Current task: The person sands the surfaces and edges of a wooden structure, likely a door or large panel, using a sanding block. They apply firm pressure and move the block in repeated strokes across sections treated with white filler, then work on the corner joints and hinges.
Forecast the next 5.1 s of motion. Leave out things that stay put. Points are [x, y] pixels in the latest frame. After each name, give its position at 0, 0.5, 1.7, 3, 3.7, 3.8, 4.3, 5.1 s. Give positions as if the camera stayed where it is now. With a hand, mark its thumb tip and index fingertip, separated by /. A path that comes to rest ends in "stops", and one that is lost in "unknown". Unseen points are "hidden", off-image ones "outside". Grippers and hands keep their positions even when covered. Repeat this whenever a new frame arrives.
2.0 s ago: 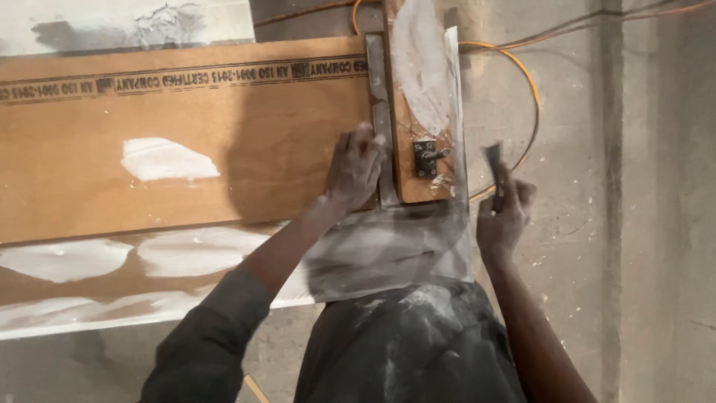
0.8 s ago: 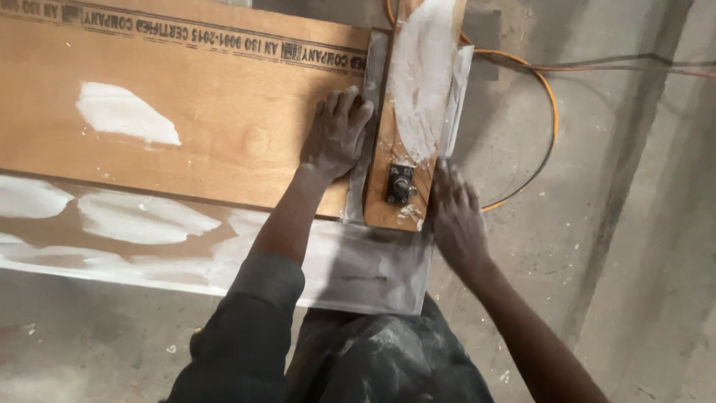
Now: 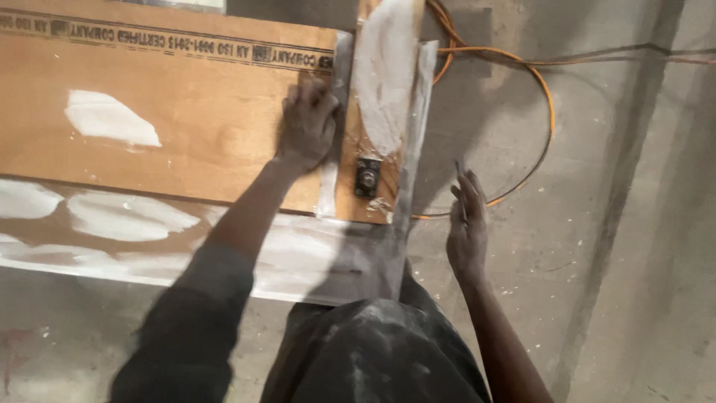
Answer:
dark grey sanding block: [460, 179] [479, 264] [463, 118] [461, 139] [454, 206] [454, 207] [452, 203] [479, 35]
left hand: [336, 112]/[336, 105] [459, 220]/[454, 199] [371, 119]/[364, 97] [370, 117]/[363, 96] [369, 121]/[360, 102] [370, 120]/[361, 98] [364, 118]/[356, 98] [372, 121]/[367, 99]
right hand: [460, 207]/[463, 177] [491, 261]/[490, 252] [448, 118]/[468, 127] [450, 135]/[467, 139] [449, 201]/[455, 205] [452, 194]/[455, 199] [454, 179]/[457, 181] [475, 42]/[477, 71]

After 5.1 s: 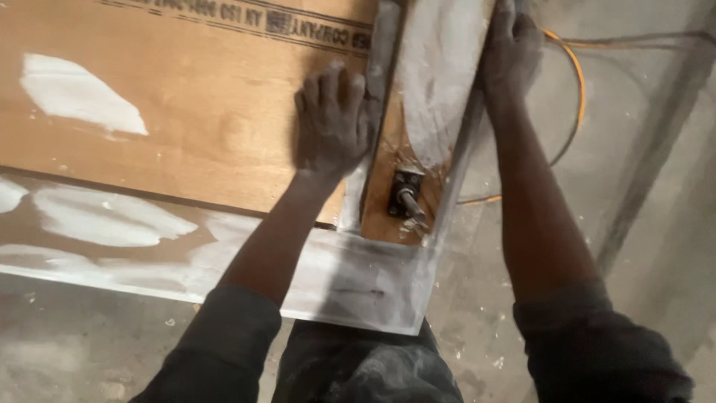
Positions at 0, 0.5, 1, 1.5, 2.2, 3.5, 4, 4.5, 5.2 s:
dark grey sanding block: [502, 13] [491, 38] [460, 198] [431, 282] [450, 261] [476, 188] [514, 173] [471, 183] [429, 175]
left hand: [359, 111]/[356, 82] [360, 104]/[352, 76] [359, 101]/[354, 75] [358, 98]/[351, 74] [368, 98]/[364, 79] [376, 171]/[368, 149] [371, 165]/[362, 147] [372, 170]/[363, 150] [379, 176]/[377, 152]
right hand: [497, 25]/[489, 58] [491, 38]/[494, 51] [451, 189]/[458, 188] [435, 270]/[438, 267] [461, 277]/[474, 247] [506, 208]/[470, 202] [546, 189]/[493, 191] [510, 205]/[462, 200] [436, 232]/[418, 182]

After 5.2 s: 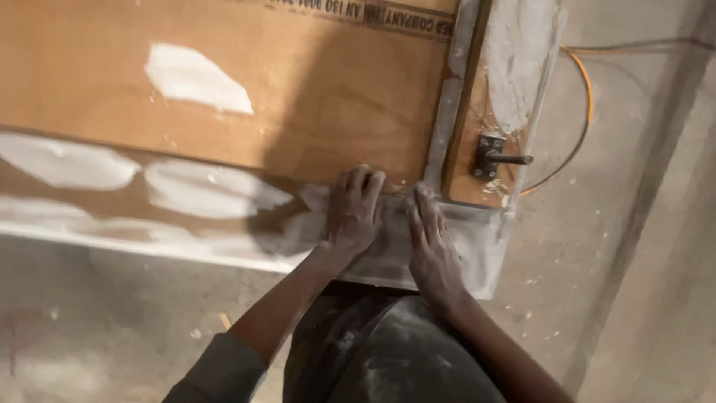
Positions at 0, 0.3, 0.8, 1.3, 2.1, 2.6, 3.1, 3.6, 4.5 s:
dark grey sanding block: [421, 195] [394, 158] [383, 171] [369, 178] outside [407, 69] [373, 166] [398, 265] hidden
left hand: [376, 194]/[375, 173] [318, 89]/[324, 76] [317, 58]/[320, 34] [312, 52]/[314, 29] [311, 42]/[312, 19] [309, 39]/[310, 16] [311, 41]/[308, 20] [319, 55]/[321, 28] [481, 107]/[468, 54]
right hand: [427, 248]/[411, 200] [381, 183]/[392, 140] [368, 201]/[381, 154] [356, 211]/[363, 162] [420, 26]/outside [395, 93]/[401, 41] [361, 210]/[367, 158] [403, 307]/[404, 265] [515, 194]/[524, 189]

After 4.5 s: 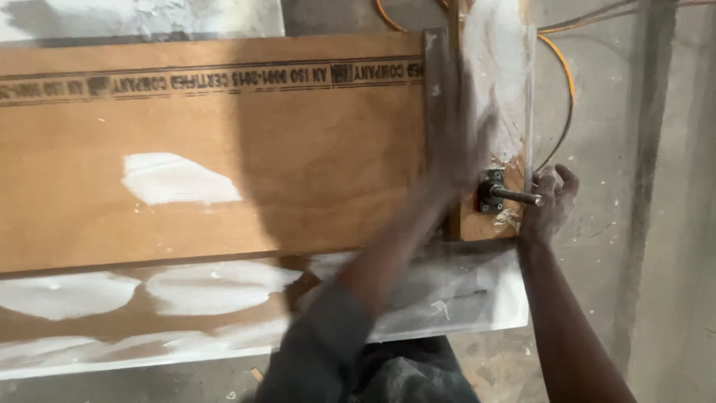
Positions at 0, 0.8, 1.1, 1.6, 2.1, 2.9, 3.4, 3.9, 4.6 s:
dark grey sanding block: hidden hidden hidden [465, 25] [472, 212] [536, 277] [514, 255] [508, 253] [516, 223]
left hand: [491, 109]/[462, 62] outside [488, 242]/[471, 196] [420, 72]/[471, 15] [479, 260]/[500, 223] [471, 182]/[504, 161] [461, 203]/[490, 185] [452, 200]/[483, 184] [466, 186]/[504, 165]
right hand: [550, 176]/[559, 166] [539, 175]/[549, 166] [539, 175]/[550, 166] [539, 177]/[553, 164] [552, 179]/[565, 167] [494, 297]/[547, 276] [490, 255]/[520, 252] [459, 258]/[513, 250] [510, 279]/[519, 233]

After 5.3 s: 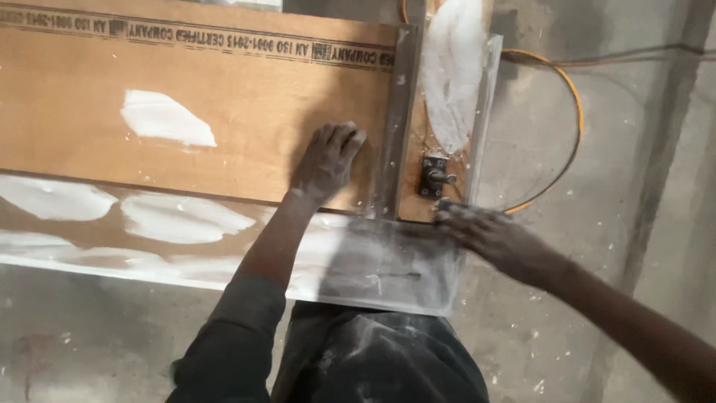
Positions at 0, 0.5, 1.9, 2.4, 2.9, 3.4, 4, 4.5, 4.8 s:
dark grey sanding block: [450, 210] [400, 202] [472, 182] [479, 115] [427, 138] [461, 140] [424, 93] [415, 123] [423, 97]
left hand: [347, 153]/[361, 135] [351, 158]/[358, 143] [351, 157]/[363, 140] [353, 155]/[358, 143] [354, 156]/[354, 147] [353, 155]/[354, 150] [358, 156]/[358, 146] [358, 157]/[353, 148] [354, 157]/[352, 145]
right hand: [483, 242]/[437, 222] [416, 254]/[378, 217] [485, 237]/[458, 186] [521, 155]/[470, 119] [477, 154]/[422, 151] [509, 154]/[445, 152] [444, 117]/[414, 95] [427, 150]/[399, 122] [435, 127]/[415, 89]

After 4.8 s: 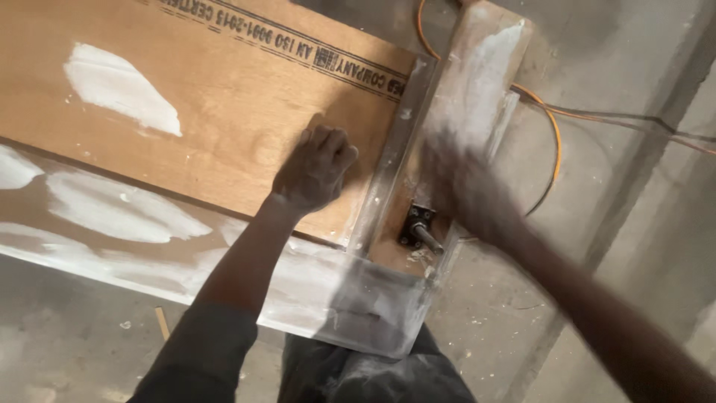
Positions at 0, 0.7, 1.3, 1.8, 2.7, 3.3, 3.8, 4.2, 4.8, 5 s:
dark grey sanding block: [440, 146] [519, 41] [479, 97] [472, 96] [483, 129] [500, 195] [477, 229] [477, 229] [435, 231] [449, 174]
left hand: [344, 168]/[347, 157] [342, 174]/[348, 160] [346, 165]/[351, 152] [347, 169]/[351, 159] [352, 162]/[348, 156] [371, 164]/[370, 150] [439, 180]/[456, 174] [463, 180]/[462, 178] [434, 130]/[450, 118] [413, 117]/[446, 98]
right hand: [439, 180]/[436, 133] [502, 71]/[510, 27] [459, 140]/[473, 93] [465, 132]/[462, 84] [484, 170]/[477, 127] [475, 228]/[502, 194] [458, 242]/[480, 220] [454, 244]/[478, 220] [416, 266]/[437, 233] [425, 204]/[449, 173]

